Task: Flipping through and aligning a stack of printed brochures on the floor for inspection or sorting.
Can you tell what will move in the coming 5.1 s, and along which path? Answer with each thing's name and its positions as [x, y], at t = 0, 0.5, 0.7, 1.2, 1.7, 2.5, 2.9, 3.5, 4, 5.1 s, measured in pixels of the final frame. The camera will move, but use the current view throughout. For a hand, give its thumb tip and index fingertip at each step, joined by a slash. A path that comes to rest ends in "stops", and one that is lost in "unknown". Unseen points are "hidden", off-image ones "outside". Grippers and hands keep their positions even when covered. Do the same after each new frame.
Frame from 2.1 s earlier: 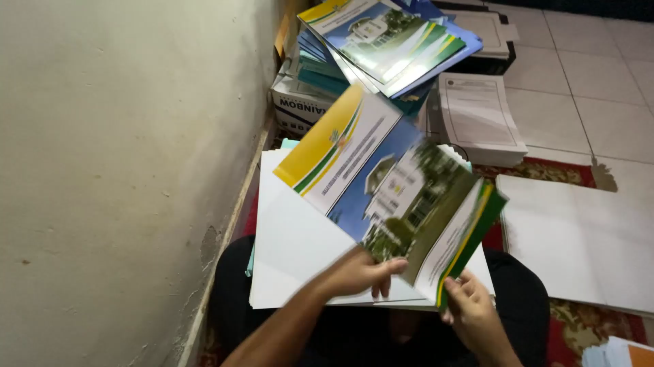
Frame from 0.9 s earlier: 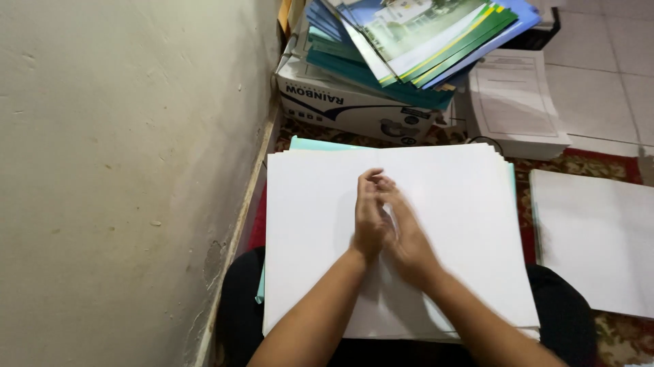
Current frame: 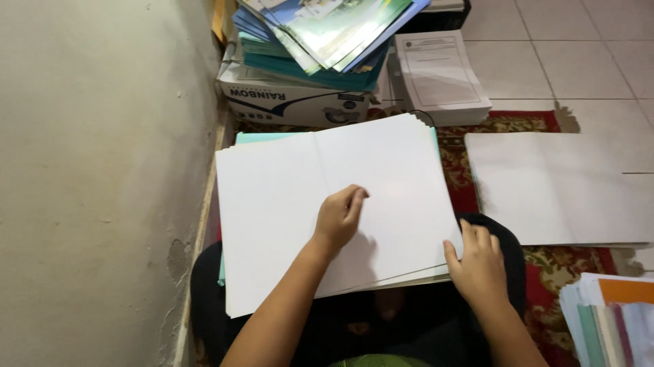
printed brochure folder with building photo: [332, 212] [337, 215] [336, 218] [328, 214] [277, 225] [312, 238] [311, 239] stops
left hand: [363, 195]/[369, 198] [357, 198]/[365, 209] [354, 197]/[362, 209] [293, 193]/[328, 197] [231, 229]/[246, 217] [291, 262]/[257, 239] [337, 174]/[325, 149] [327, 170]/[311, 147] [316, 170]/[309, 146] [296, 157]/[312, 184]
right hand: [447, 244]/[459, 222] [446, 263]/[464, 239] [452, 257]/[465, 242] [394, 319]/[375, 280] [356, 281]/[346, 266] [385, 248]/[385, 231] [381, 257]/[373, 236] [370, 256]/[364, 225] [356, 245]/[357, 212] [362, 252]/[364, 218]

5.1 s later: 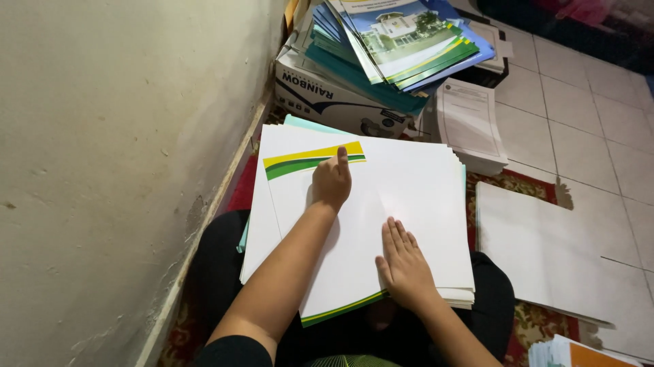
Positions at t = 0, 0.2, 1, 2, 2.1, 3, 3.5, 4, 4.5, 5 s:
left hand: [343, 152]/[345, 181] [347, 153]/[346, 184] [358, 157]/[350, 183] [350, 158]/[347, 175] [361, 169]/[358, 178] [362, 158]/[352, 135] [352, 186]/[346, 161] [352, 174]/[339, 157] [359, 164]/[352, 141] [343, 158]/[341, 135]
right hand: [376, 257]/[383, 226] [361, 227]/[369, 198] [378, 263]/[386, 231] [369, 232]/[387, 209] [373, 243]/[395, 218] [375, 239]/[396, 215] [356, 219]/[364, 189] [346, 181]/[346, 155] [378, 274]/[386, 242] [356, 213]/[366, 188]

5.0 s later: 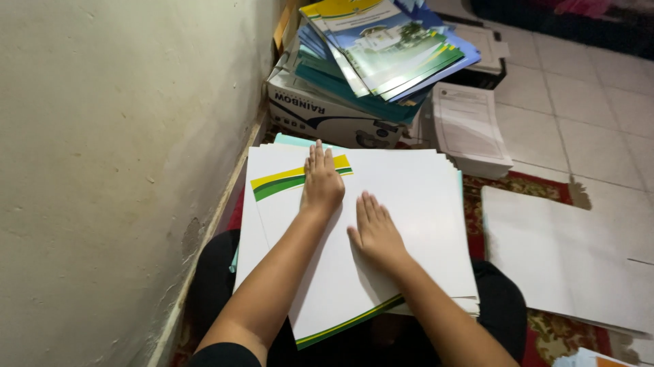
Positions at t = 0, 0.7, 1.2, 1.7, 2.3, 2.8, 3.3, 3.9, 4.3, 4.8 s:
left hand: [331, 173]/[329, 150] [335, 168]/[331, 157] [368, 225]/[357, 197] [358, 168]/[347, 147] [317, 153]/[308, 135] [332, 158]/[320, 137] [367, 228]/[364, 203] [334, 170]/[325, 149] [333, 172]/[325, 150] [336, 187]/[337, 160]
right hand: [349, 226]/[359, 200] [359, 229]/[369, 205] [378, 268]/[389, 237] [377, 278]/[389, 242] [344, 205]/[350, 179] [358, 237]/[368, 212] [373, 264]/[380, 234] [347, 210]/[350, 185] [347, 221]/[353, 194] [387, 289]/[394, 265]

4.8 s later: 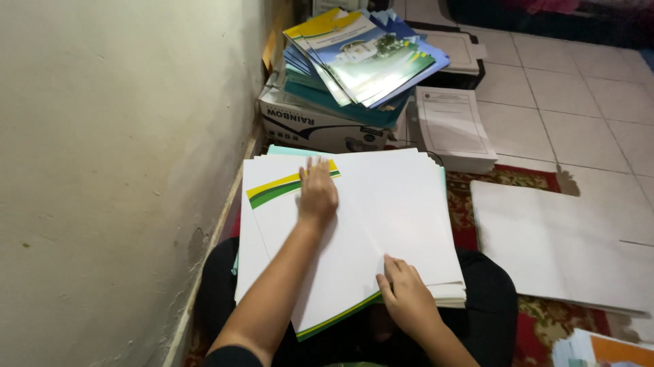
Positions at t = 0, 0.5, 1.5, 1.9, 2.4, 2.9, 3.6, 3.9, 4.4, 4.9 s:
printed brochure folder with building photo: [317, 245] [363, 189] [386, 170] [385, 53] [354, 55] stops
printed brochure folder with building photo: [399, 214] [399, 214] [399, 214] [399, 214] [399, 214] [399, 214] [399, 214] [344, 225] [341, 215] [295, 214]
left hand: [328, 188]/[327, 163] [379, 251]/[361, 235] [300, 166]/[337, 158] [330, 164]/[335, 186] [326, 158]/[332, 170] [348, 198]/[364, 187] [364, 220]/[360, 232] [363, 219]/[356, 233] [347, 208]/[354, 223] [227, 198]/[260, 197]
right hand: [379, 278]/[386, 256] [410, 255]/[406, 248] [406, 251]/[405, 252] [392, 113]/[396, 119] [350, 149]/[347, 148] [349, 262]/[352, 222] [432, 267]/[449, 250] [435, 264]/[455, 260] [435, 258]/[440, 247] [380, 260]/[378, 264]

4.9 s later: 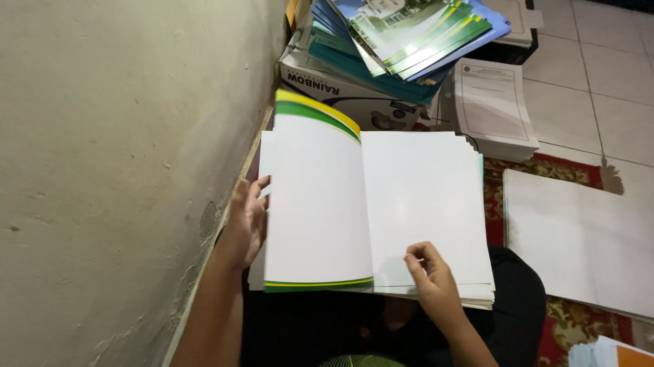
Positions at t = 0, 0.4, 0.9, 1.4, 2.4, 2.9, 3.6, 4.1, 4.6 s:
printed brochure folder with building photo: [319, 199] [346, 216] [340, 214] [339, 216] [337, 220] [340, 216] [337, 218] [339, 214] [342, 216]
left hand: [247, 180]/[281, 178] [307, 236]/[277, 204] [396, 188]/[392, 162] [381, 179]/[380, 154] [386, 177]/[377, 148] [379, 176]/[374, 153] [383, 159]/[377, 137] [361, 204]/[348, 177] [358, 204]/[349, 179]
right hand: [410, 256]/[407, 259] [412, 247]/[412, 228] [392, 256]/[392, 224] [391, 253]/[390, 222] [356, 170]/[357, 142] [384, 243]/[389, 212] [385, 249]/[390, 220] [382, 233]/[391, 206] [363, 158]/[375, 137]

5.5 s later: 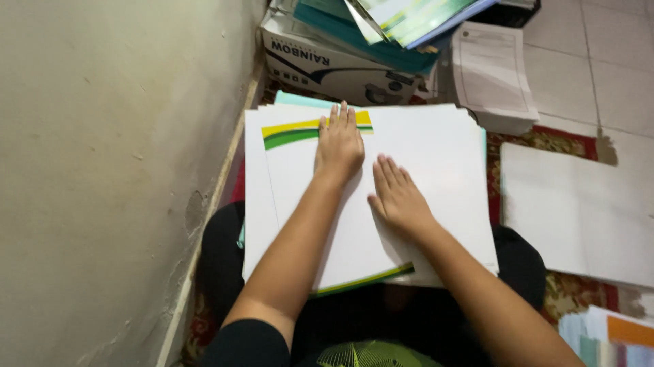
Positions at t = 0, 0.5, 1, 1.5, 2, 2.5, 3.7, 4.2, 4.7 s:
printed brochure folder with building photo: [335, 199] [335, 201] [329, 197] [334, 205] [332, 203] [330, 202] [377, 174] [389, 187] outside
left hand: [358, 130]/[352, 108] [358, 131]/[349, 108] [381, 187]/[380, 159] [376, 115]/[362, 91] [356, 163]/[354, 136] [356, 164]/[356, 136] [398, 231]/[400, 218] [383, 227]/[368, 247] [378, 158]/[364, 176]
right hand: [369, 197]/[375, 166] [370, 197]/[378, 168] [382, 227]/[392, 195] [382, 227]/[392, 196] [362, 165]/[366, 138] [373, 236]/[383, 204] [435, 277]/[434, 283] [429, 265]/[424, 246] [444, 87]/[451, 82]

